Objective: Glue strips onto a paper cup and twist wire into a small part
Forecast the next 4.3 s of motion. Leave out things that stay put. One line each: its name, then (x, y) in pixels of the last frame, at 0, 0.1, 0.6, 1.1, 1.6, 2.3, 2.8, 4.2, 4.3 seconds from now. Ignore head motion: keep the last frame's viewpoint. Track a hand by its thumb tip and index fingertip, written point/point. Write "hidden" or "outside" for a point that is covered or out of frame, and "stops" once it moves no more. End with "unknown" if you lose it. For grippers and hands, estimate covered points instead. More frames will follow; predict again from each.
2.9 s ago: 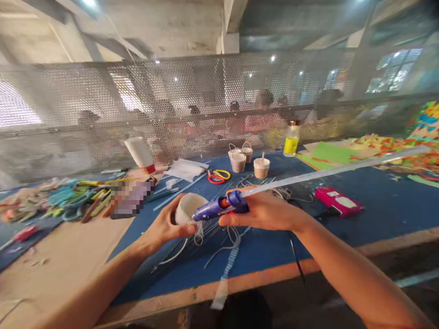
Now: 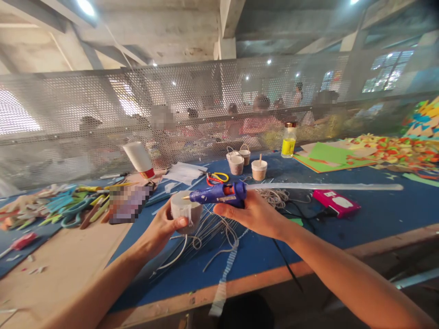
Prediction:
blue hot glue gun: (221, 195) (222, 193) (220, 203) (219, 204) stops
left hand: (190, 219)/(192, 197) (185, 216)/(191, 195) (180, 214)/(191, 193) (180, 218)/(193, 195) (182, 218)/(191, 191) (181, 216)/(191, 192) (182, 215)/(192, 194) (191, 213)/(189, 195) (192, 215)/(190, 196)
right hand: (218, 213)/(214, 206) (220, 212)/(215, 207) (218, 221)/(224, 216) (218, 221)/(223, 216) (216, 221)/(221, 215) (217, 220)/(220, 216) (218, 220)/(220, 215) (217, 220)/(228, 215) (218, 221)/(230, 215)

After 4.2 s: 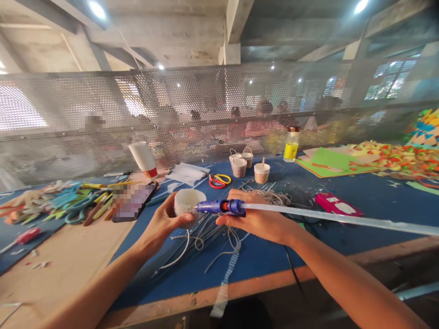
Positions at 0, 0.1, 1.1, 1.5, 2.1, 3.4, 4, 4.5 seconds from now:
white paper cup with lace trim: (189, 206) (190, 206) (196, 217) (197, 219) (196, 221) (197, 221) (195, 221) (190, 214)
blue hot glue gun: (223, 207) (224, 208) (228, 219) (229, 220) (230, 223) (233, 220) (231, 216) (232, 227)
left hand: (195, 213)/(193, 196) (195, 215)/(193, 197) (196, 231)/(200, 206) (197, 233)/(202, 210) (197, 236)/(203, 211) (196, 236)/(202, 211) (196, 235)/(201, 212) (191, 224)/(195, 207)
right hand: (221, 221)/(232, 217) (222, 222)/(233, 217) (232, 244)/(241, 226) (233, 245)/(241, 226) (234, 244)/(242, 228) (237, 241)/(246, 227) (234, 242)/(244, 225) (237, 250)/(246, 230)

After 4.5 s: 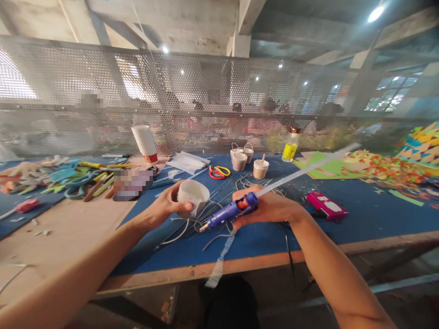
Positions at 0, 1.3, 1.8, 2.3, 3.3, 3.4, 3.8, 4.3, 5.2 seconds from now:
white paper cup with lace trim: (193, 197) (198, 199) (200, 202) (200, 202) stops
left hand: (194, 206)/(197, 192) (200, 214)/(199, 187) (202, 217)/(205, 193) (203, 218)/(206, 195) (200, 218)/(205, 197) (200, 218)/(205, 198) stops
right hand: (237, 229)/(244, 215) (230, 224)/(241, 211) (228, 227)/(240, 215) (228, 227)/(238, 215) (231, 227)/(243, 215) (231, 228)/(243, 215) (233, 229)/(242, 215) stops

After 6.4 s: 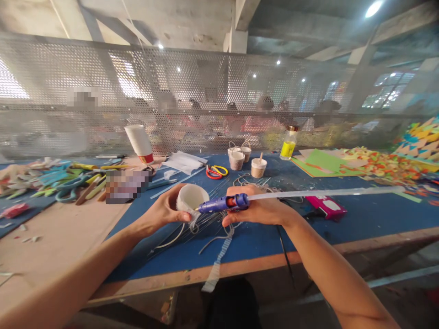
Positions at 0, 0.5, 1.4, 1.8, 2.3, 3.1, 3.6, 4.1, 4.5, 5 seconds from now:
white paper cup with lace trim: (191, 201) (195, 205) (190, 203) (190, 204) (189, 204) (179, 201) (178, 202) (176, 202) (177, 206) (178, 208)
blue hot glue gun: (226, 203) (223, 211) (231, 190) (236, 175) (238, 185) (240, 190) stops
left hand: (193, 217)/(196, 192) (194, 222)/(200, 196) (183, 215)/(197, 194) (187, 223)/(195, 191) (188, 226)/(192, 189) (184, 219)/(176, 186) (187, 223)/(176, 187) (185, 224)/(176, 188) (185, 229)/(181, 193) (186, 232)/(181, 195)
right hand: (226, 224)/(234, 213) (225, 234)/(234, 220) (229, 210)/(231, 204) (230, 187)/(233, 187) (233, 193)/(238, 195) (186, 222)/(199, 210) (195, 203)/(201, 207) (199, 209)/(188, 208) (190, 220)/(190, 215) (192, 221)/(195, 215)

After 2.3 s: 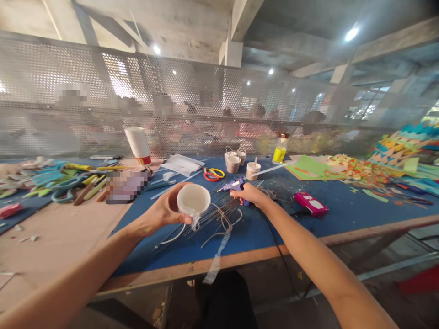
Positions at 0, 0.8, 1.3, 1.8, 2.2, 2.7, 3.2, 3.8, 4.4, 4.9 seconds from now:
white paper cup with lace trim: (193, 202) (185, 199) (185, 199) (183, 200) (184, 203) (185, 204) (192, 197) (193, 196) (192, 196) (187, 201)
left hand: (193, 221)/(195, 188) (190, 215)/(181, 185) (192, 218)/(181, 186) (191, 219)/(182, 188) (191, 223)/(186, 192) (193, 226)/(186, 194) (186, 218)/(181, 199) (190, 212)/(193, 209) (192, 212)/(178, 182) (195, 222)/(186, 189)
right hand: (230, 194)/(234, 196) (193, 217)/(203, 207) (201, 200)/(205, 203) (205, 205)/(195, 204) (197, 214)/(197, 210) (199, 214)/(201, 211) (206, 210)/(203, 209) (207, 207)/(204, 208) (205, 210)/(202, 207) (198, 216)/(200, 213)

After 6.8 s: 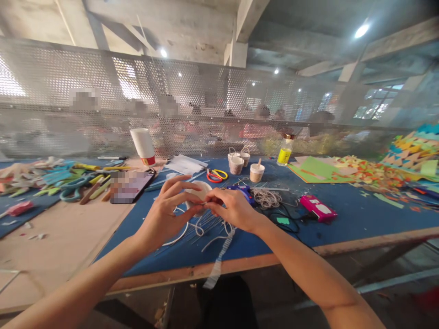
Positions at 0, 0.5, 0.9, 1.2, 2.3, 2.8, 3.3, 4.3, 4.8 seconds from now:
white paper cup with lace trim: (198, 196) (200, 191) (198, 190) (200, 189) (193, 203) (194, 202) (203, 198) (211, 194) (207, 190)
left hand: (202, 205)/(204, 203) (202, 203)/(200, 193) (200, 202)/(194, 179) (193, 206)/(176, 186) (200, 221)/(194, 193) (197, 218)/(193, 193) (190, 201)/(191, 187) (205, 190)/(204, 192) (204, 194)/(204, 195)
right hand: (206, 206)/(205, 203) (208, 201)/(207, 199) (207, 205)/(205, 202) (208, 203)/(207, 200) (202, 219)/(198, 216) (203, 217)/(201, 214) (211, 198)/(211, 197) (217, 190)/(210, 186) (208, 196)/(208, 194)

